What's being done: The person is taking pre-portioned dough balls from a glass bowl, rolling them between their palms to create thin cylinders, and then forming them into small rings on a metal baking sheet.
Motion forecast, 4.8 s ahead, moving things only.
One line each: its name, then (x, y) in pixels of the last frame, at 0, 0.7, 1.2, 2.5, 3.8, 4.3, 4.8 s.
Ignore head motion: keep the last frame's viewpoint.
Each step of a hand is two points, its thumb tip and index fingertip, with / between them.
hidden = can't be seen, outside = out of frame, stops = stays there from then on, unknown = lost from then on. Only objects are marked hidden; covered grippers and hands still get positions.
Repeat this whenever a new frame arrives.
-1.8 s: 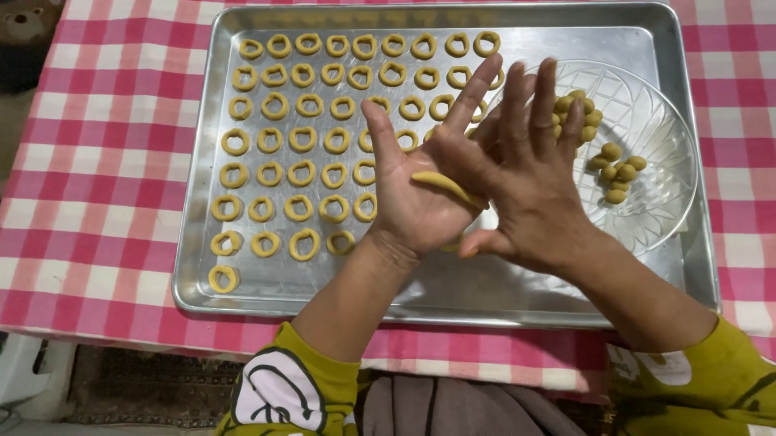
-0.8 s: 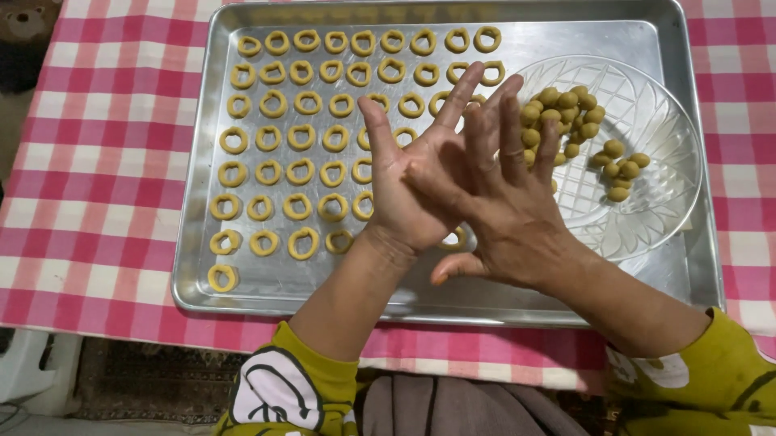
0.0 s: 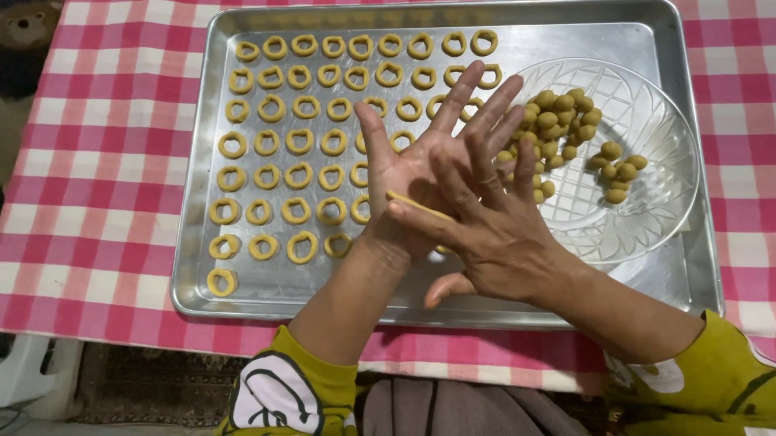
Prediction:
yellow dough piece: (420, 206) (514, 143) (466, 144) (496, 155) (268, 280) (265, 279) (257, 280)
left hand: (356, 98)/(477, 64) (507, 150)/(528, 152) (465, 123)/(458, 93) (499, 150)/(497, 144) (261, 280)/(253, 264) (247, 278)/(241, 256) (256, 248)/(255, 232)
right hand: (425, 312)/(392, 205) (516, 140)/(522, 127) (476, 184)/(489, 155) (500, 154)/(505, 135) (283, 277)/(286, 271) (272, 265)/(275, 264) (288, 259)/(296, 261)

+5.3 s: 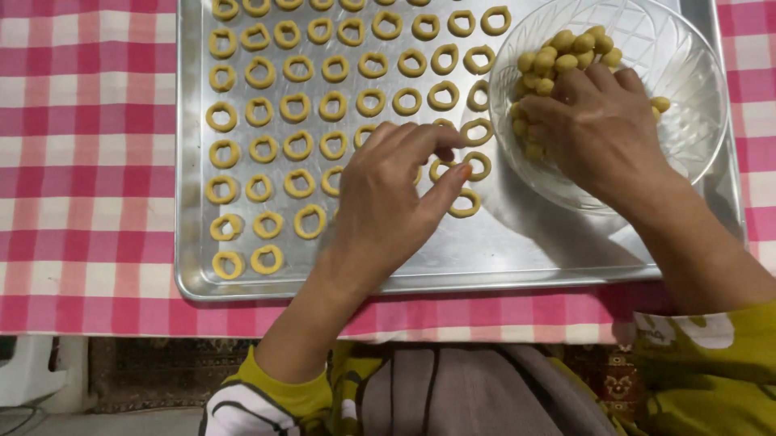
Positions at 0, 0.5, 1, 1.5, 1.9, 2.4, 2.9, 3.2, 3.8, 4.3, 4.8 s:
yellow dough piece: hidden hidden (488, 142) hidden hidden hidden hidden (482, 129) (466, 129) (456, 137) (450, 136)
left hand: (466, 166)/(462, 146) (431, 40)/(519, 18) (406, 82)/(500, 5) (354, 78)/outside (370, 53)/(510, 3) (360, 60)/(485, 4) (364, 60)/(490, 6) (369, 55)/(510, 11) (361, 55)/(496, 9) stops
right hand: (533, 124)/(528, 105) (461, 176)/(474, 142) (464, 239)/(500, 75) (418, 304)/(435, 161) (465, 246)/(466, 97) (441, 267)/(435, 134) (449, 279)/(433, 147) (476, 226)/(483, 52) (458, 234)/(461, 90) (451, 251)/(457, 106) (447, 280)/(433, 151)

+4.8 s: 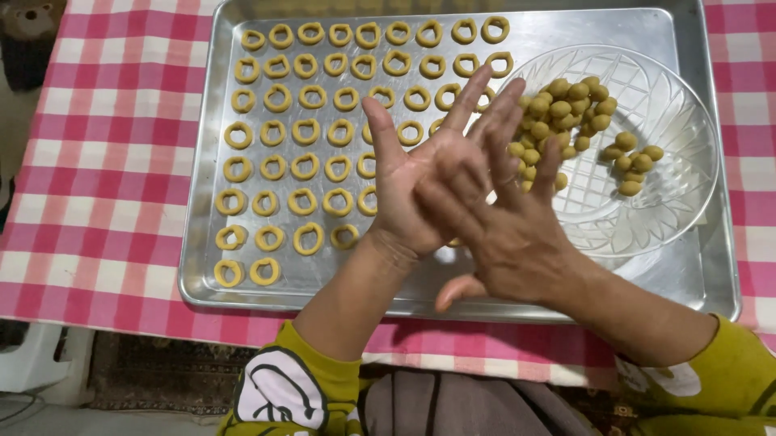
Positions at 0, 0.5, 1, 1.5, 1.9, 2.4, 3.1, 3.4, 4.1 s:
yellow dough piece: (442, 172) (436, 171) (443, 180) (438, 192) (433, 201) stops
right hand: (431, 309)/(424, 185) (437, 276)/(436, 141) (447, 270)/(432, 147) (435, 296)/(421, 169) (426, 304)/(403, 197) (425, 305)/(404, 200) (422, 312)/(394, 205) (421, 307)/(398, 204) (425, 309)/(399, 200)

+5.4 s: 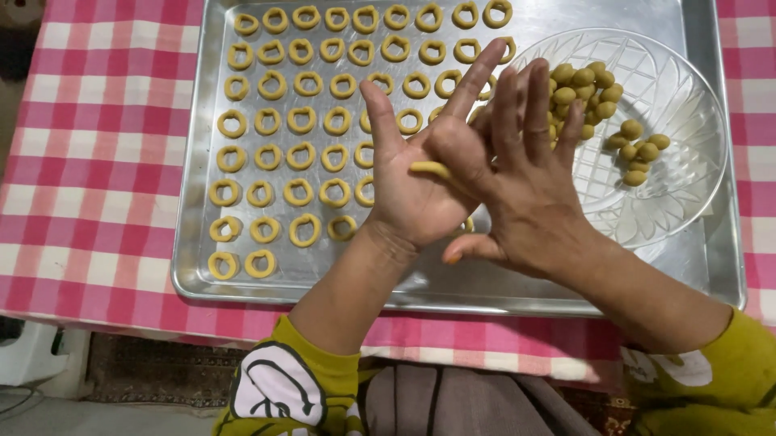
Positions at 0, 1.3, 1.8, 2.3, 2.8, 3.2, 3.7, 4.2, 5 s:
yellow dough piece: (441, 173) (456, 164) (425, 166) (464, 190) (540, 124) (483, 121) (516, 137) (518, 136) (439, 190)
left hand: (362, 79)/(504, 44) (360, 76)/(508, 40) (362, 78)/(505, 41) (412, 89)/(539, 70) (530, 142)/(528, 139) (476, 101)/(466, 85) (493, 116)/(491, 102) (508, 133)/(505, 120) (440, 184)/(436, 169)
right hand: (446, 265)/(419, 136) (457, 242)/(443, 115) (443, 269)/(422, 142) (454, 204)/(455, 152) (548, 121)/(537, 109) (498, 163)/(514, 140) (540, 124)/(537, 107) (528, 128)/(529, 112) (448, 181)/(460, 167)

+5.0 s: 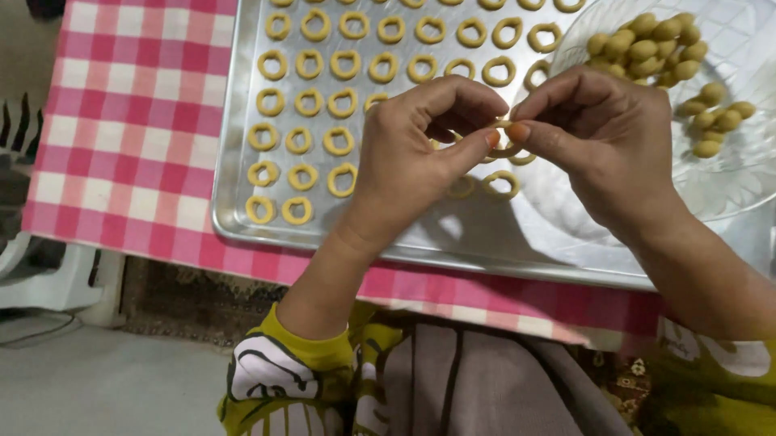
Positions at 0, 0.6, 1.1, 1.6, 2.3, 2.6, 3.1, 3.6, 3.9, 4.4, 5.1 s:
yellow dough piece: (503, 138) (338, 212) (328, 216) (335, 218) stops
yellow dough piece: hidden hidden hidden hidden hidden hidden hidden (611, 70) (533, 104) (532, 102) (530, 99)
left hand: (503, 133)/(502, 115) (337, 211)/(340, 198) (290, 205)/(309, 206) (300, 209)/(326, 220) (304, 208)/(334, 208) (322, 198)/(348, 186) (639, 54)/(651, 7) (543, 12)/outside (447, 5)/outside (429, 9)/outside outside
right hand: (508, 132)/(521, 119) (356, 209)/(354, 202) (341, 206)/(340, 201) (353, 207)/(348, 207) (361, 212)/(363, 215) (372, 197)/(383, 200) (623, 86)/(612, 54) (591, 67)/(616, 56) (516, 184)/(525, 107) (481, 229)/(506, 73) (513, 205)/(540, 40)

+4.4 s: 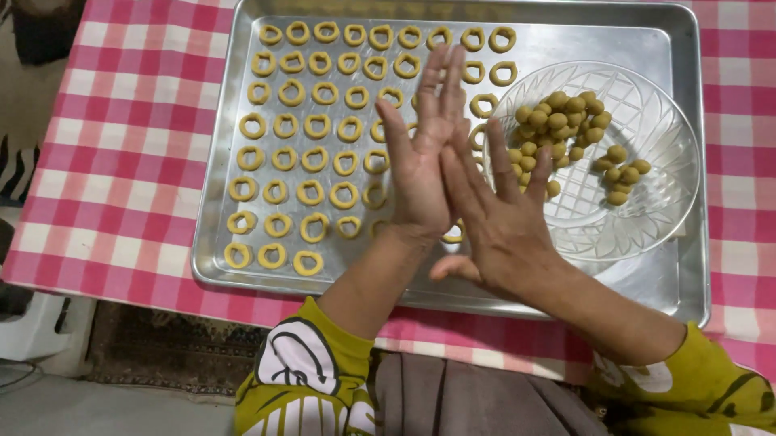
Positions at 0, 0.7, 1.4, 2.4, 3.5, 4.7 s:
yellow dough piece: (466, 171) (465, 168) (490, 171) hidden hidden hidden
left hand: (377, 107)/(443, 42) (399, 94)/(504, 65) (417, 97)/(541, 91) (389, 98)/(491, 68) (394, 92)/(504, 73) (386, 92)/(499, 64)
right hand: (431, 276)/(446, 148) (457, 255)/(468, 125) (463, 235)/(511, 97) (433, 305)/(419, 188) (439, 301)/(417, 184) (434, 308)/(415, 191)

